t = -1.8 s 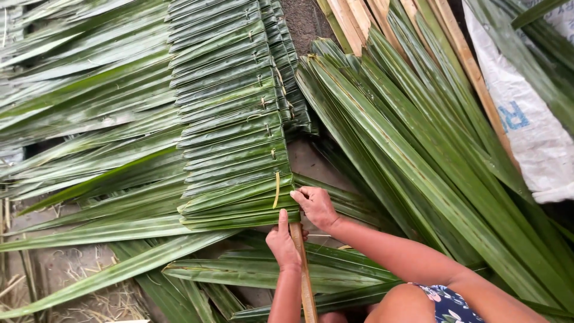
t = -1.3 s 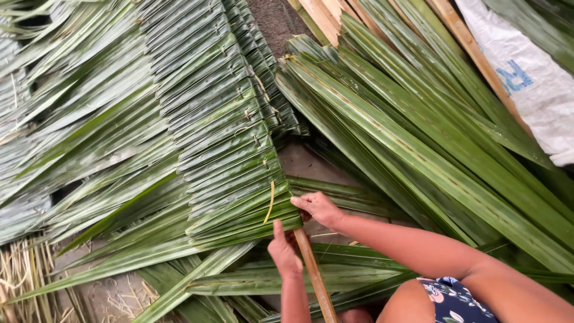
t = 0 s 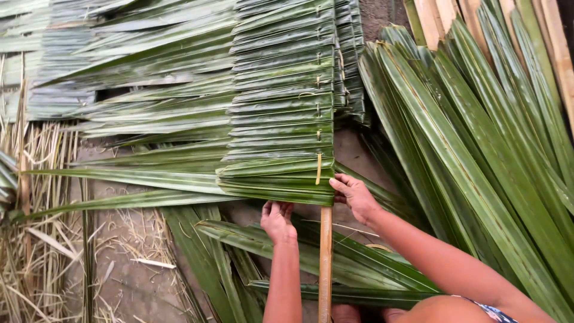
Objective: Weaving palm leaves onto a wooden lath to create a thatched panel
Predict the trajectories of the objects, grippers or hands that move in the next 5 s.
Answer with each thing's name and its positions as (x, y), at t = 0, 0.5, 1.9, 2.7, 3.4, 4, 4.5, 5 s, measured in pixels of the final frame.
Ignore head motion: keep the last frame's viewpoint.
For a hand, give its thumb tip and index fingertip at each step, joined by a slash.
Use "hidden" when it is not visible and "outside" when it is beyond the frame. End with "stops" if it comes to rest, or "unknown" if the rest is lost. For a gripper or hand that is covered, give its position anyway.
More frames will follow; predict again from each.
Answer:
folded green palm leaf: (188, 182) (186, 204) (202, 213) (195, 207) (204, 199) (207, 183) (208, 181) (211, 179)
folded green palm leaf: (188, 197) (193, 235) (217, 246) (233, 266) (242, 268) (250, 273) stops
left hand: (277, 198)/(272, 199) (281, 212)/(301, 225) (288, 188)/(270, 187) (270, 190)/(247, 183) (292, 182)/(288, 191) (288, 177)/(287, 177) (307, 180)/(299, 173) (304, 178)/(299, 180)
right hand: (329, 180)/(326, 175) (333, 180)/(330, 174) (330, 180)/(328, 177) (332, 179)/(329, 179) (328, 181)/(328, 177) (333, 192)/(330, 184) (338, 184)/(335, 180) (330, 185)/(330, 193)

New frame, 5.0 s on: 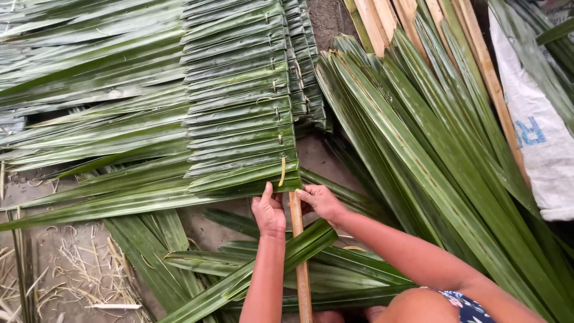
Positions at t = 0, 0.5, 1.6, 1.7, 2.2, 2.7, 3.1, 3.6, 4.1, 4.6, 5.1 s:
folded green palm leaf: (222, 290) (222, 290) (210, 282) (207, 285) (195, 280) (173, 258) (169, 246) (162, 217) (171, 248) (178, 263) (185, 262)
left hand: (269, 186)/(264, 189) (285, 183)/(275, 183) (245, 202)/(243, 198) (253, 215)/(228, 201) (262, 248)/(279, 238) (257, 221)/(253, 228) (256, 209)/(249, 217) (252, 203)/(241, 205) (252, 210)/(246, 215) (256, 214)/(253, 224) (255, 214)/(253, 222)
right hand: (294, 190)/(295, 198) (294, 183)/(300, 192) (309, 213)/(307, 215) (307, 206)/(305, 211) (303, 200)/(308, 209) (299, 199)/(306, 206) (297, 199)/(305, 206) (297, 193)/(305, 205) (297, 191)/(304, 203) (297, 187)/(301, 199) (296, 186)/(299, 196)

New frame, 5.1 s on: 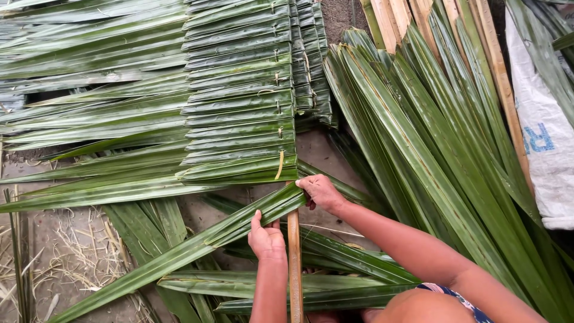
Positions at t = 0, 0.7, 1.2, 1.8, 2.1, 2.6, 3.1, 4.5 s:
folded green palm leaf: (161, 187) (161, 187) (160, 196) stops
folded green palm leaf: (184, 253) (169, 252) (169, 248) (175, 249) (187, 267) (199, 270) (182, 264) (176, 258)
left hand: (255, 209)/(252, 217) (256, 206)/(252, 217) (258, 204)/(253, 215) (258, 207)/(254, 215) (260, 213)/(257, 220) (263, 220)/(263, 225) (269, 205)/(268, 212) (269, 202)/(265, 212)
right hand: (299, 183)/(301, 193) (284, 183)/(288, 172) (289, 183)/(289, 185) (309, 212)/(305, 193) (310, 205)/(307, 195) (310, 207)/(305, 195) (309, 207)/(304, 194) (282, 186)/(286, 171)

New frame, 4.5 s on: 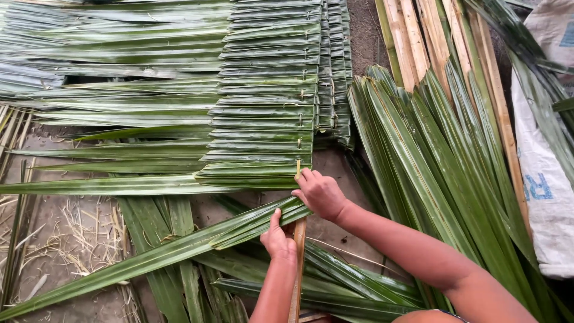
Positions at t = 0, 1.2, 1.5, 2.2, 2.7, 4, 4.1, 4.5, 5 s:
folded green palm leaf: (179, 249) (176, 240) (174, 245) (175, 216) (180, 211) (177, 207) (172, 212) (173, 200) (172, 192)
left hand: (276, 208)/(270, 219) (271, 206)/(265, 216) (283, 200)/(276, 209) (266, 218)/(282, 240) (269, 190)/(266, 184) (265, 197)/(266, 189) (265, 213)/(269, 221) (265, 201)/(263, 207) (272, 196)/(269, 195)
right hand: (293, 192)/(299, 178) (312, 215)/(309, 199) (312, 212)/(308, 197) (300, 194)/(294, 200) (293, 192)/(298, 204) (299, 193)/(298, 201) (298, 208)/(296, 195) (296, 209)/(299, 194) (297, 207)/(300, 190)

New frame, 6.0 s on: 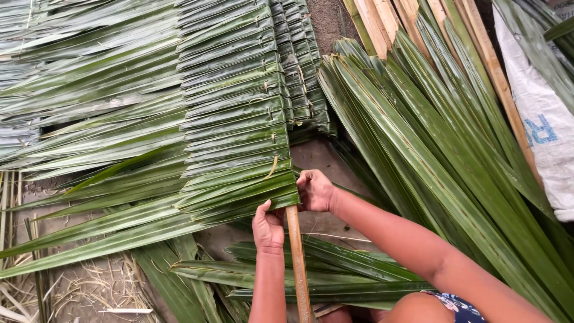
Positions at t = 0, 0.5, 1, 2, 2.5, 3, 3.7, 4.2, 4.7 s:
folded green palm leaf: (166, 228) (165, 225) (170, 217) (168, 223) (165, 235) (165, 229) (162, 219) (163, 221) (166, 219)
left hand: (269, 200)/(269, 196) (270, 203)/(267, 200) (274, 200)/(268, 203) (278, 195)/(269, 198) (277, 188)/(268, 190) (277, 186)/(270, 190) (268, 178)/(271, 186) (266, 177)/(262, 182) (270, 177)/(264, 181)
right hand: (299, 179)/(310, 184) (288, 178)/(291, 185) (306, 199)/(305, 204) (302, 201)/(300, 190) (301, 198)/(302, 190) (294, 177)/(294, 172) (280, 170)/(287, 170) (283, 167)/(288, 168) (296, 198)/(298, 187)

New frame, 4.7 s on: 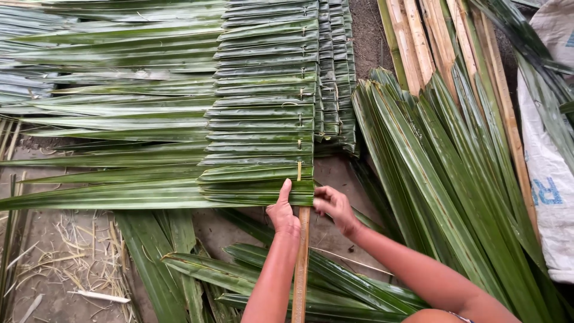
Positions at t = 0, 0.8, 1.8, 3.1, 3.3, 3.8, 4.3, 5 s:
folded green palm leaf: (179, 188) (178, 190) (177, 187) (178, 174) (173, 173) (168, 172) (163, 173) (170, 172)
folded green palm leaf: (179, 198) (178, 202) (177, 198) (179, 188) (174, 186) (170, 184) (165, 185) (172, 184)
thin yellow stitching strip: (299, 170) (299, 170) (299, 170) (299, 170) (299, 170) (299, 170) (289, 154) (295, 166)
right hand: (311, 203)/(312, 194) (317, 191)/(315, 184) (306, 175)/(309, 177) (297, 176)/(303, 177) (302, 178)/(309, 177) (304, 166)/(315, 165) (298, 146)/(283, 142) (298, 165)/(299, 163)

